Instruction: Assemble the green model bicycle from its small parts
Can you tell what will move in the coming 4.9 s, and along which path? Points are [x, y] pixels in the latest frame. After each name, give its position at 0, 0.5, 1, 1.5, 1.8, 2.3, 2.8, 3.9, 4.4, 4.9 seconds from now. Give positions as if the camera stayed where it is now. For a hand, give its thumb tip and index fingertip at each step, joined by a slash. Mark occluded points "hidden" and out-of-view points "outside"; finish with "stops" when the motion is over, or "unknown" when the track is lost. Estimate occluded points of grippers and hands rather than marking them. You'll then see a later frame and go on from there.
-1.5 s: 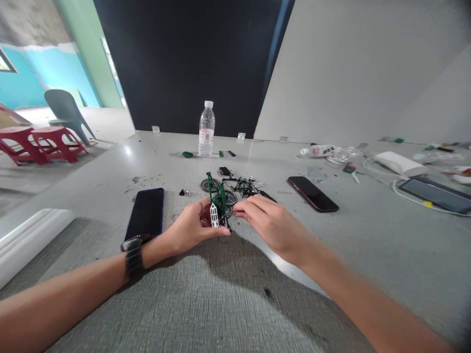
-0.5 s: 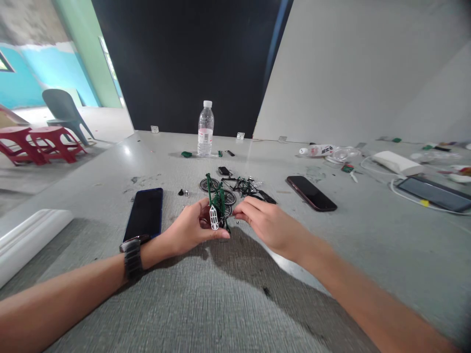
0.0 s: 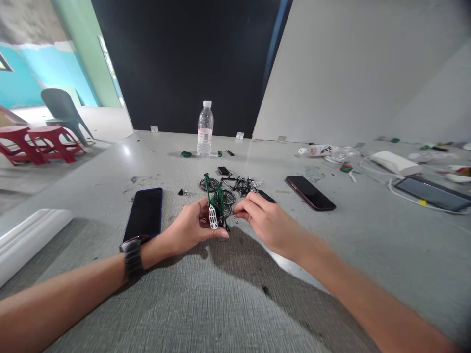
green model bicycle frame: [218, 204] [219, 207] [219, 199] [216, 197] [210, 196] [215, 198] [216, 201] [216, 203] [216, 203] [214, 199]
left hand: [229, 235]/[221, 211] [230, 238]/[222, 207] [225, 219]/[223, 210] [223, 212]/[213, 218] [220, 206]/[211, 214] [222, 213]/[213, 216] [221, 216]/[213, 216] [224, 215]/[213, 223] [224, 215]/[213, 222] [219, 214]/[203, 222]
right hand: [247, 213]/[235, 216] [240, 210]/[236, 216] [230, 222]/[235, 217] [232, 218]/[239, 219] [243, 204]/[244, 210] [239, 204]/[241, 205] [237, 207]/[238, 209] [240, 206]/[230, 195] [240, 207]/[230, 196] [233, 212]/[226, 213]

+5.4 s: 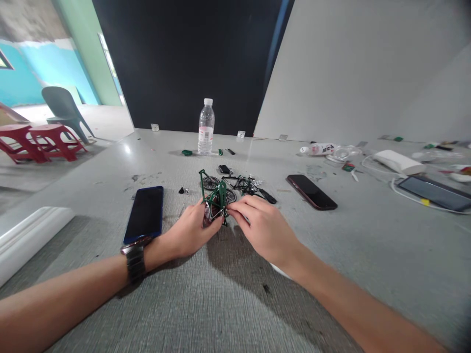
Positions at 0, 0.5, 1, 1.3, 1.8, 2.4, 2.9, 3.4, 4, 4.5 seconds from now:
right hand: [233, 210]/[226, 211] [234, 209]/[230, 211] [250, 199]/[248, 202] [263, 189]/[257, 192] [274, 195]/[264, 197] [268, 195]/[258, 197] [264, 193]/[253, 192] [261, 193]/[248, 187] [271, 196]/[252, 192] [273, 194]/[254, 187]

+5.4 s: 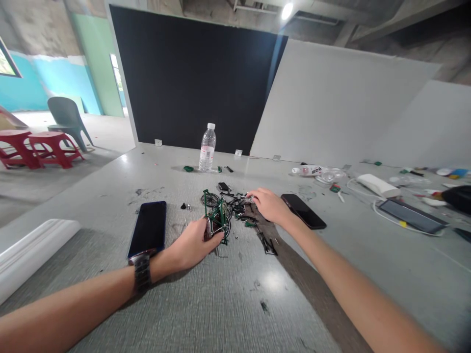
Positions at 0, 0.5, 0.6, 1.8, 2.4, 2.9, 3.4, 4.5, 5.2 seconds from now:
right hand: [255, 197]/[246, 197] [249, 200]/[241, 203] [250, 201]/[242, 204] [246, 211]/[241, 214] [246, 212]/[243, 216] [245, 212]/[239, 214] [257, 202]/[251, 206] [270, 203]/[264, 204] [273, 205]/[267, 206]

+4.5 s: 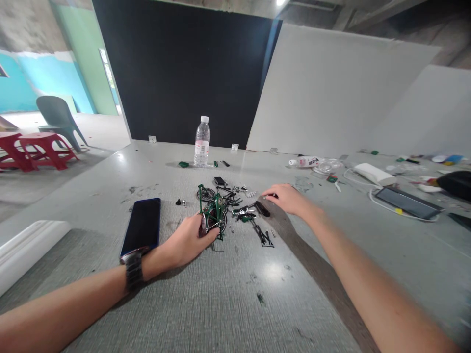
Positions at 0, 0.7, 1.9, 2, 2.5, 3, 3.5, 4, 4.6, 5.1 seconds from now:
left hand: [217, 229]/[202, 235] [217, 229]/[202, 235] [217, 229]/[202, 236] [217, 229]/[202, 236] [217, 229]/[203, 235] [217, 228]/[202, 234] [212, 219]/[205, 223] stops
right hand: [267, 196]/[261, 197] [270, 197]/[264, 199] [268, 198]/[261, 200] [268, 197]/[261, 200] [266, 195]/[262, 198] [248, 195]/[248, 197] [222, 213]/[222, 213] stops

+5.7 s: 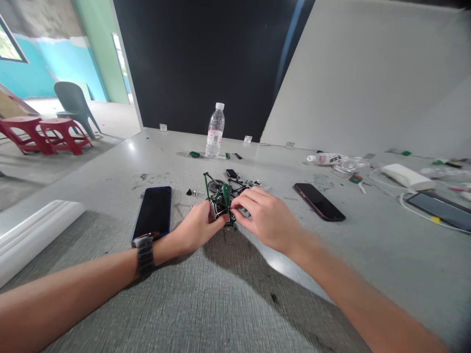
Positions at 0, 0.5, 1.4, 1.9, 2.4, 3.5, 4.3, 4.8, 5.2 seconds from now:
left hand: [226, 215]/[214, 219] [225, 214]/[215, 219] [234, 218]/[224, 221] [232, 210]/[224, 213] [232, 211]/[225, 212] [232, 212]/[230, 211] [231, 214]/[223, 220] stops
right hand: [236, 208]/[235, 210] [240, 208]/[234, 211] [238, 205]/[234, 198] [242, 202]/[229, 189] [242, 204]/[228, 191] [244, 201]/[230, 192] [234, 209]/[237, 207] [238, 207]/[228, 201] [239, 209]/[227, 199]

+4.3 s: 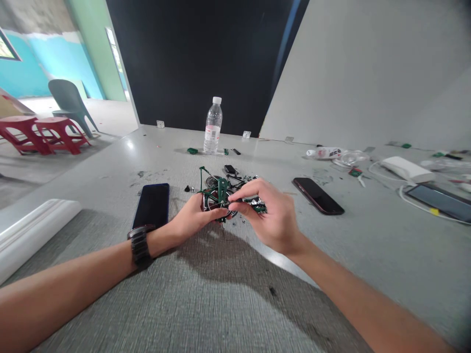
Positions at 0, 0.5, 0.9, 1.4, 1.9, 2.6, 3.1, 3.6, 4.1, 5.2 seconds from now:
small black-handled screwdriver: [247, 200] [245, 200] [243, 202] [247, 201] [245, 200] [249, 195] [246, 197] [247, 199] [246, 198] [244, 187]
left hand: [229, 209]/[221, 215] [229, 208]/[224, 212] [230, 209]/[224, 214] [232, 210]/[225, 215] [230, 208]/[225, 211] [232, 211]/[226, 216] [229, 209]/[224, 213] [230, 208]/[221, 214] [230, 205]/[227, 209] [228, 206]/[224, 205]
right hand: [231, 203]/[234, 201] [235, 201]/[225, 195] [236, 203]/[224, 192] [233, 205]/[228, 198] [236, 201]/[227, 202] [236, 197]/[233, 193] [237, 197]/[229, 199] [233, 200]/[234, 200] [236, 200]/[228, 194] [247, 191]/[239, 185]

